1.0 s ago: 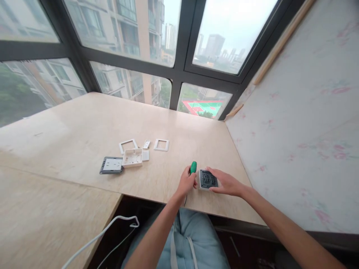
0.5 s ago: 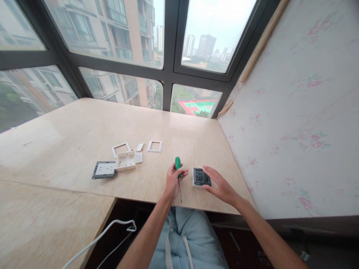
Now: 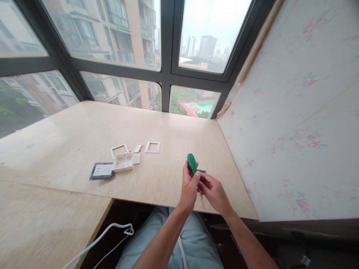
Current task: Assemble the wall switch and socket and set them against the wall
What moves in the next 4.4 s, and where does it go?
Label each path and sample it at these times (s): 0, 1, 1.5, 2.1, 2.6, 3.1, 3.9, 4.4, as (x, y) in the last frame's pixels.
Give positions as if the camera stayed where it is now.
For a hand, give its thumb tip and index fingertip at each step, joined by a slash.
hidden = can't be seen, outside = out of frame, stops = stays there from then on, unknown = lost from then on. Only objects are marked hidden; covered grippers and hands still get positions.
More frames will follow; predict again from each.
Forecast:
green-handled screwdriver: (194, 170) (216, 173) (214, 168) stops
switch box with dark mechanism: (201, 173) (198, 179) (198, 181) (187, 186) (189, 185) (197, 180) stops
white rocker button: (137, 148) (137, 148) (137, 148) (137, 148) (140, 147) (167, 147) (207, 174) (202, 176)
left hand: (199, 171)/(192, 160) (197, 191)/(194, 166) (198, 192)/(195, 169) (195, 185)/(196, 172) (196, 184)/(196, 172) (200, 190)/(194, 169) (197, 188)/(193, 168) (198, 188)/(194, 168)
right hand: (196, 180)/(193, 172) (217, 177)/(216, 174) (177, 154)/(176, 152) (136, 154)/(138, 147) (138, 151)/(136, 142) (170, 144)/(163, 142) (206, 181)/(208, 173) (202, 184)/(200, 169)

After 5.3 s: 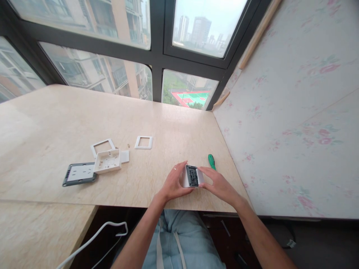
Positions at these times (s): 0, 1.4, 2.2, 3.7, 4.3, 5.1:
white rocker button: (200, 176) (195, 176) (194, 176) (191, 175) (193, 175) (197, 176)
left hand: (192, 188)/(187, 161) (195, 191)/(188, 163) (196, 192)/(189, 162) (195, 190)/(188, 163) (193, 190)/(186, 164) (190, 191)/(187, 168)
right hand: (199, 185)/(196, 168) (199, 183)/(196, 171) (200, 183)/(198, 173) (198, 186)/(195, 174) (196, 190)/(195, 175) (198, 195)/(197, 180)

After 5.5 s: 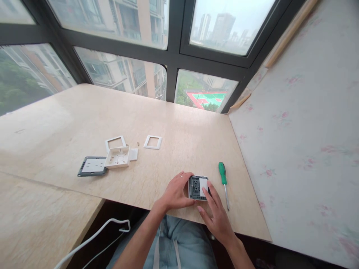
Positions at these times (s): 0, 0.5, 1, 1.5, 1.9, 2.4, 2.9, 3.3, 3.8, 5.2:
switch box with dark mechanism: (199, 188) (199, 191) (197, 188) (197, 189) (199, 189) (207, 185) (212, 189) stops
white rocker button: (204, 187) (204, 190) (202, 188) (202, 189) (203, 189) (210, 184) (211, 188) (210, 189) (209, 187) (218, 189)
white rocker button: (134, 154) (134, 154) (134, 153) (134, 153) (147, 148) (192, 178) (197, 186) (200, 189) (200, 189) (208, 187)
left hand: (195, 202)/(194, 175) (197, 209)/(195, 173) (140, 158)/(142, 142) (133, 161)/(140, 146) (148, 155)/(148, 139) (190, 190)/(192, 165) (194, 197)/(199, 174) (196, 202)/(201, 177) (197, 201)/(203, 184) (210, 215)/(204, 179)
right hand: (202, 207)/(203, 188) (201, 201)/(211, 180) (199, 197)/(206, 176) (199, 196)/(206, 176) (201, 197)/(208, 177) (206, 195)/(219, 171) (208, 205)/(225, 171) (208, 210)/(222, 169) (207, 207)/(223, 168) (219, 207)/(231, 178)

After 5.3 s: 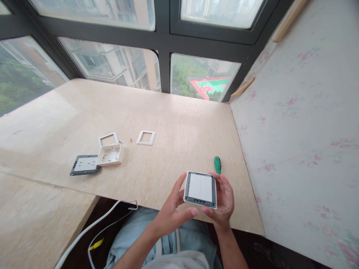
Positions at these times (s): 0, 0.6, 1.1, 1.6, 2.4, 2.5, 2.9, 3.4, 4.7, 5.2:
switch box with dark mechanism: (200, 190) (193, 186) (197, 182) (197, 181) (191, 185) (191, 185) (195, 182) stops
white rocker button: (206, 188) (195, 182) (199, 177) (198, 176) (191, 186) (192, 186) (192, 177) (195, 175) stops
white wide-bordered cover frame: (146, 137) (146, 137) (146, 137) (146, 137) (144, 139) (144, 139) (149, 143) (193, 172) (176, 152) (184, 156)
left hand: (195, 208)/(185, 173) (192, 183)/(188, 176) (191, 197)/(185, 167) (191, 194)/(189, 167) (192, 197)/(189, 173) (192, 198)/(189, 173) (191, 195)/(189, 169) (190, 192)/(178, 159) (192, 194)/(181, 160) (193, 194)/(185, 163)
right hand: (204, 207)/(222, 176) (195, 201)/(203, 173) (199, 194)/(207, 169) (200, 193)/(205, 168) (148, 149)/(148, 133) (148, 147)/(148, 133) (154, 153)/(152, 134) (200, 185)/(198, 158) (171, 157)/(169, 141) (183, 154)/(181, 146)

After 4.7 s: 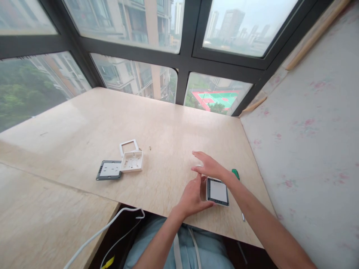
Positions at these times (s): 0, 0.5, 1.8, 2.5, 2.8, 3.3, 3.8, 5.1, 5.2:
white wide-bordered cover frame: (199, 162) (203, 167) (159, 150) stops
white narrow-bordered cover frame: (129, 147) (129, 147) (129, 147) (129, 147) (129, 147) (123, 145) (128, 135) (216, 190) (216, 191)
left hand: (215, 207)/(202, 170) (216, 206)/(206, 174) (180, 184)/(181, 174) (120, 156)/(125, 142) (121, 158)/(128, 143) (120, 156)/(120, 137) (125, 148)/(120, 129) (206, 198)/(221, 179) (206, 198)/(222, 178)
right hand: (192, 167)/(190, 151) (201, 164)/(198, 157) (188, 157)/(187, 156) (217, 205)/(221, 182) (217, 201)/(222, 180) (216, 200)/(221, 180) (215, 201)/(221, 180) (218, 204)/(227, 179) (219, 204)/(226, 179)

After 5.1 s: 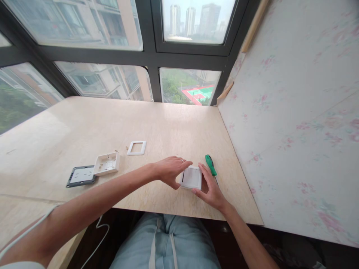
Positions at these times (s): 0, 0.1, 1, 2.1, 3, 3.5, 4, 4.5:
left hand: (179, 186)/(194, 165) (180, 186)/(194, 165) (184, 189)/(187, 163) (186, 189)/(185, 164) (186, 192)/(188, 166) stops
right hand: (193, 189)/(200, 164) (193, 190)/(199, 165) (194, 189)/(198, 166) (195, 190)/(197, 167) (196, 192)/(193, 167) (196, 193)/(192, 168) (196, 194)/(191, 169) (197, 193)/(190, 173)

